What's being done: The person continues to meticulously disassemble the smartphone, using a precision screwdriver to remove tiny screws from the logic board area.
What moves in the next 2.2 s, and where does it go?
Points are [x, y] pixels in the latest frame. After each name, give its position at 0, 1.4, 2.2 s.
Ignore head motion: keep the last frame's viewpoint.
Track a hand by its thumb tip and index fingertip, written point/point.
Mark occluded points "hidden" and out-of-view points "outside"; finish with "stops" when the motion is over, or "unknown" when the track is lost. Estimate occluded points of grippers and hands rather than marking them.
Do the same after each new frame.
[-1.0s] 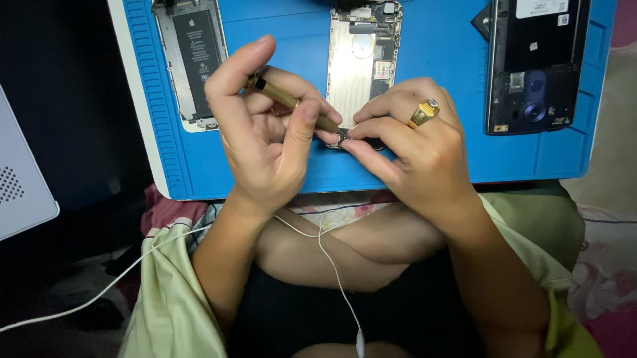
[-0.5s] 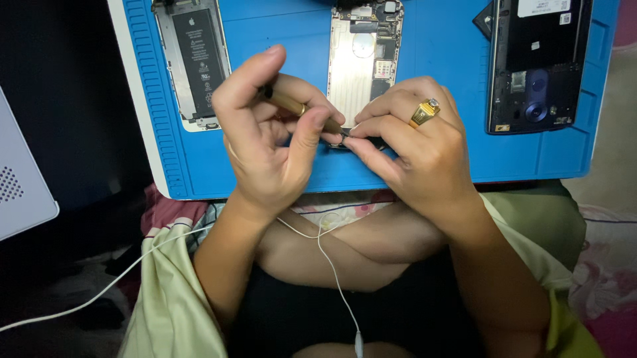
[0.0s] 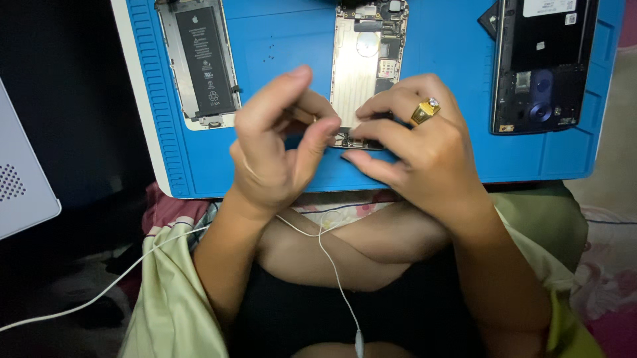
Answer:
brass precision screwdriver: [304, 116] [335, 138] [331, 128]
left hand: [332, 125]/[297, 75] [353, 142]/[385, 138] [338, 132]/[375, 125]
right hand: [339, 143]/[362, 134] [356, 118]/[365, 135] [365, 115]/[363, 130]

